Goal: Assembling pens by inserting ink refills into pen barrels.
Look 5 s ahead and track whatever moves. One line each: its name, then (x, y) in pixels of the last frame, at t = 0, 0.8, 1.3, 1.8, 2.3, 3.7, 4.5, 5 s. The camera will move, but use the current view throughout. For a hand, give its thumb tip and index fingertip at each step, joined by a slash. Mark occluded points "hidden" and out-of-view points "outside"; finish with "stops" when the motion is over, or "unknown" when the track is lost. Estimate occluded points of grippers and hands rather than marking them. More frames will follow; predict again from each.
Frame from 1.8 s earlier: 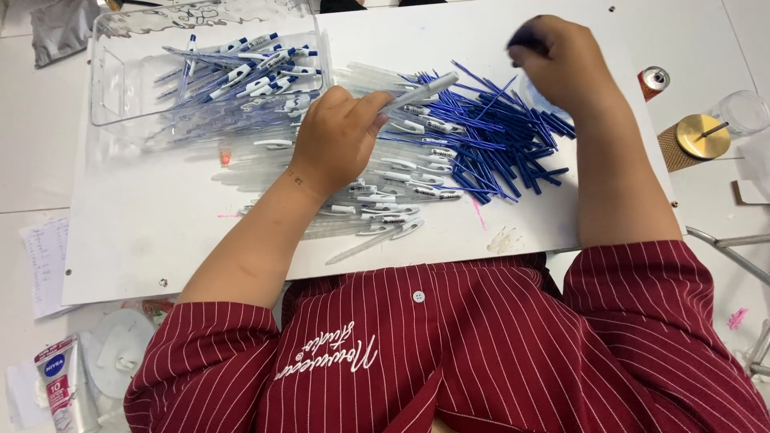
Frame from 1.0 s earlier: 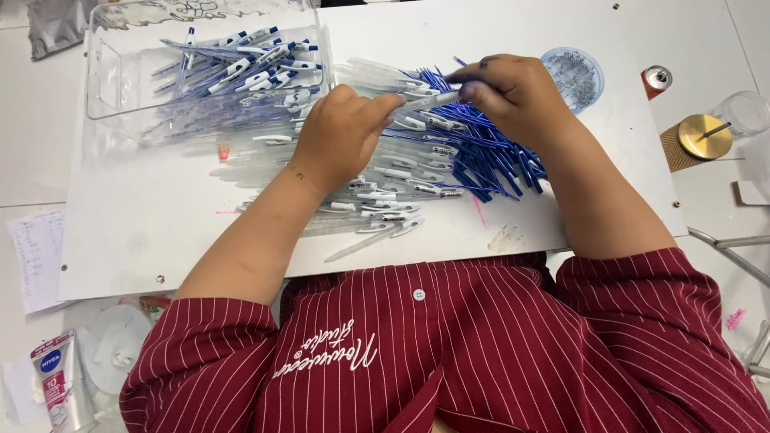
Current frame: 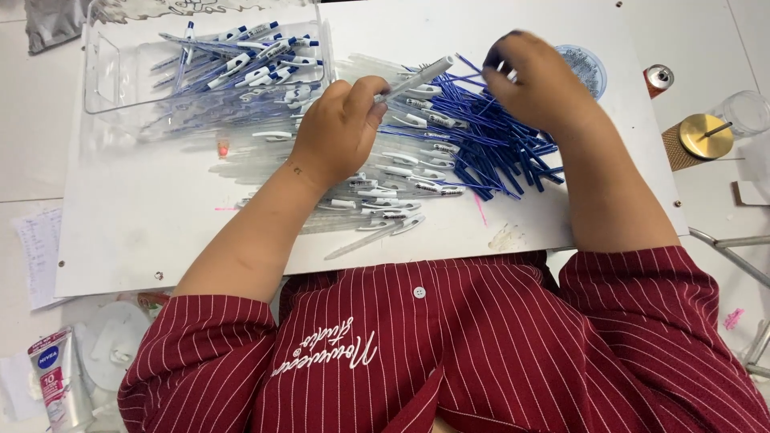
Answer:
clear pen barrel with white clip: (409, 83) (412, 90) (412, 93) (413, 92) (416, 93) (420, 103) (424, 107) (347, 30)
blue ink refill: hidden (518, 48) (509, 50) (407, 95) (410, 96) (415, 106) (420, 111) (342, 33)
left hand: (381, 109)/(383, 90) (383, 113)/(388, 97) (383, 115)/(389, 99) (385, 116)/(389, 99) (384, 116)/(388, 100) (385, 117)/(381, 136) (392, 122)/(390, 143) (294, 66)/(310, 60)
right hand: (488, 72)/(488, 73) (588, 18)/(579, 7) (567, 20)/(551, 15) (504, 94)/(511, 92) (512, 106)/(511, 105) (478, 76)/(473, 73) (468, 71)/(474, 87) (516, 25)/(502, 29)

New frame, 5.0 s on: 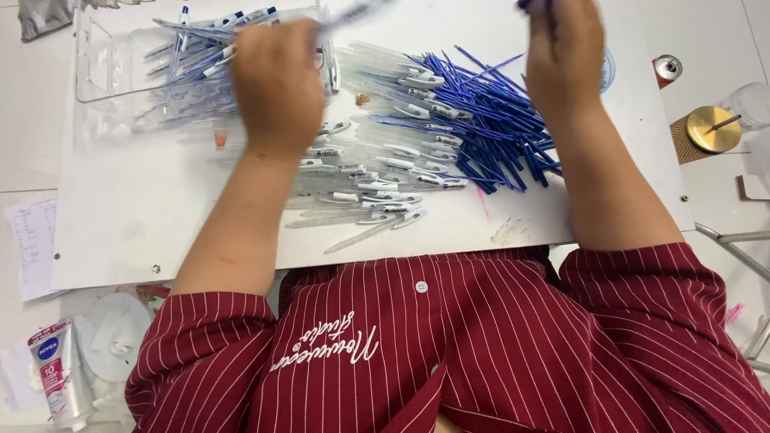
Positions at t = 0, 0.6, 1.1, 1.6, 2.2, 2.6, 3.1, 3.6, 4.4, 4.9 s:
left hand: (293, 53)/(310, 47) (353, 82)/(369, 45) (371, 115)/(378, 114) (361, 105)/(386, 110) (381, 104)/(392, 104) (384, 105)/(393, 103) (384, 106)/(392, 104) (392, 107)/(394, 102) (391, 106)/(399, 101) (388, 98)/(389, 96)
right hand: (524, 12)/(510, 15) (539, 10)/(544, 15) (564, 27)/(565, 29) (553, 62)/(561, 43) (543, 75)/(551, 50) (558, 68)/(565, 49) (549, 66)/(563, 66) (530, 46)/(522, 40) (445, 105)/(445, 88) (470, 63)/(473, 47)

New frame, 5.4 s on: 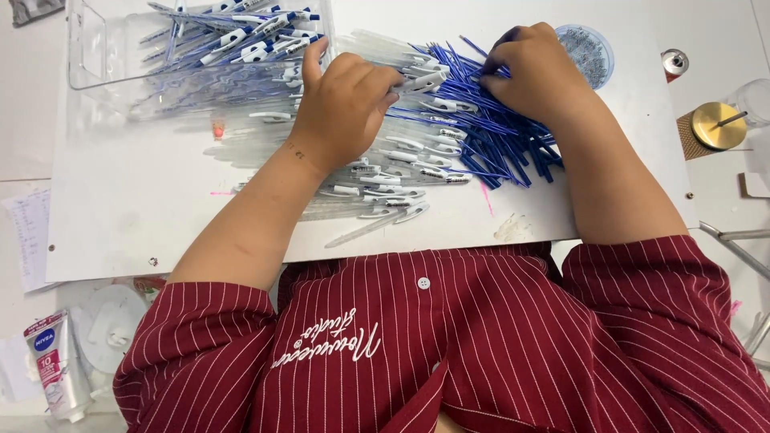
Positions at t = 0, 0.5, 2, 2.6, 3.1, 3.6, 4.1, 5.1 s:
blue ink refill: hidden (478, 50) (397, 85) (398, 80) hidden hidden hidden hidden
dark blue pen plunger: hidden hidden hidden (478, 45) (457, 72) (455, 86) (457, 73) hidden
left hand: (391, 94)/(395, 90) (396, 101)/(399, 93) (394, 92)/(392, 89) (389, 89)/(395, 81) (375, 87)/(400, 84) (376, 105)/(399, 97) (378, 95)/(398, 90) (249, 16)/(255, 3)
right hand: (482, 80)/(485, 72) (487, 63)/(483, 54) (488, 76)/(481, 46) (495, 51)/(487, 44) (464, 72)/(458, 66) (455, 88)/(443, 75) (464, 68)/(448, 51) (531, 2)/(516, 12)

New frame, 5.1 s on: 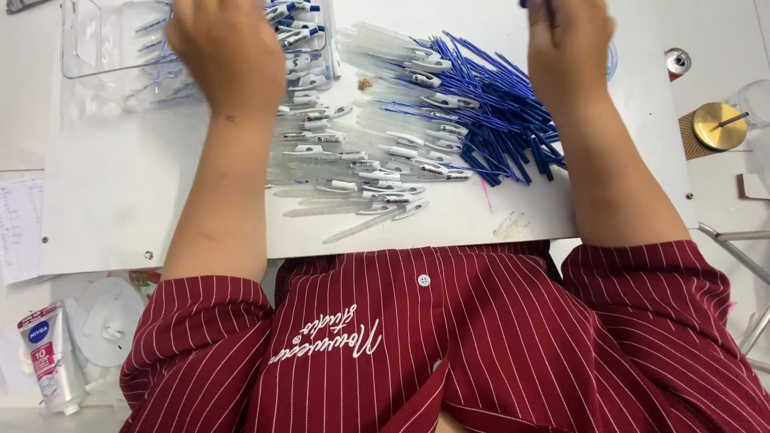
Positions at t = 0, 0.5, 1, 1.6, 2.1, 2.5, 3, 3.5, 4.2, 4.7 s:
left hand: (251, 6)/outside (386, 108)/(386, 95) (383, 120)/(383, 103) (384, 122)/(379, 114) (377, 100)/(384, 99) (382, 96)/(385, 99) (385, 98)/(390, 96) (381, 103)/(393, 97) (387, 99)/(395, 102) (392, 101)/(399, 100)
right hand: outside/(522, 7) outside/(532, 3) (551, 26)/(564, 27) (561, 58)/(567, 57) (567, 60)/(581, 56) (565, 63)/(578, 60) (585, 26)/(587, 28) (571, 28)/(582, 40) (491, 57)/(495, 52) (479, 64)/(487, 59)

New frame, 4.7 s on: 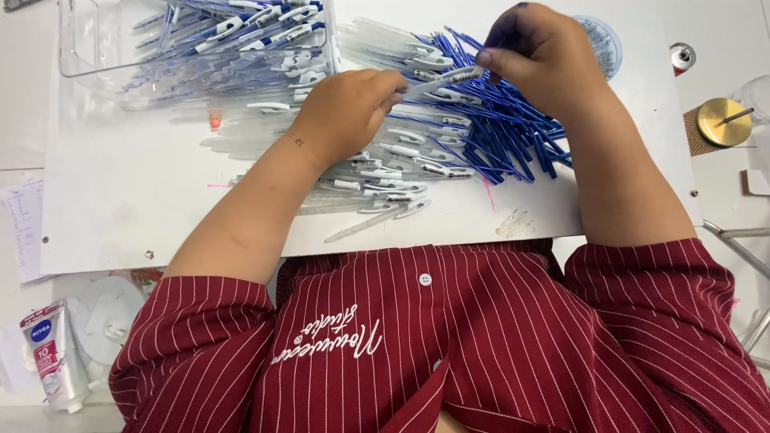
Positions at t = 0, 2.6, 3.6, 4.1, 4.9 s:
clear pen barrel with white clip: (432, 84) (421, 38) (425, 53) (429, 57) (428, 69)
blue ink refill: hidden (415, 43) (419, 57) (422, 60) (420, 70)
dark blue pen plunger: hidden hidden (517, 31) (494, 36) (482, 60)
left hand: (392, 97)/(399, 95) (377, 74)/(383, 69) (383, 80)/(389, 74) (386, 81)/(394, 73) (387, 85)/(397, 75)
right hand: (480, 58)/(489, 53) (532, 12)/outside (524, 43)/(519, 41) (504, 39)/(495, 31) (480, 63)/(470, 45)

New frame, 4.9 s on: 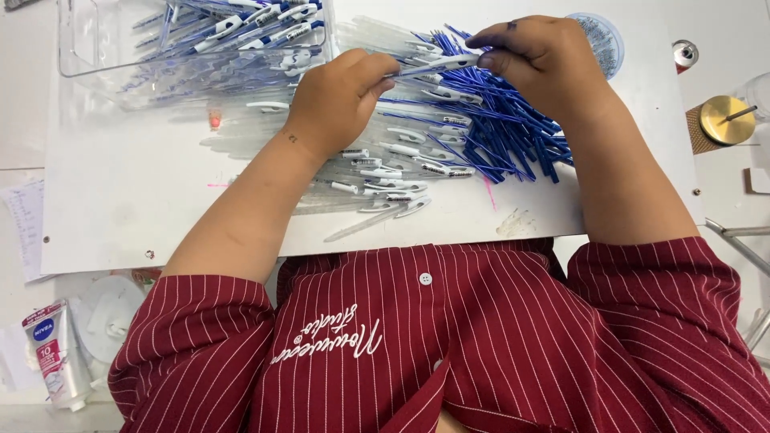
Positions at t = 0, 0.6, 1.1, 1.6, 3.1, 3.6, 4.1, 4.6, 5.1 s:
dark blue pen plunger: (484, 57) (481, 40) hidden hidden hidden hidden hidden hidden hidden
left hand: (387, 82)/(398, 72) (380, 73)/(387, 67) (390, 86)/(397, 82) (383, 85)/(398, 82) (220, 30)/outside (367, 98)/(358, 87) (359, 97)/(358, 99) (390, 80)/(396, 73) (405, 97)/(402, 78)
right hand: (481, 59)/(471, 42) (495, 39)/(486, 42) (489, 35)/(506, 91) (486, 52)/(483, 74) unknown

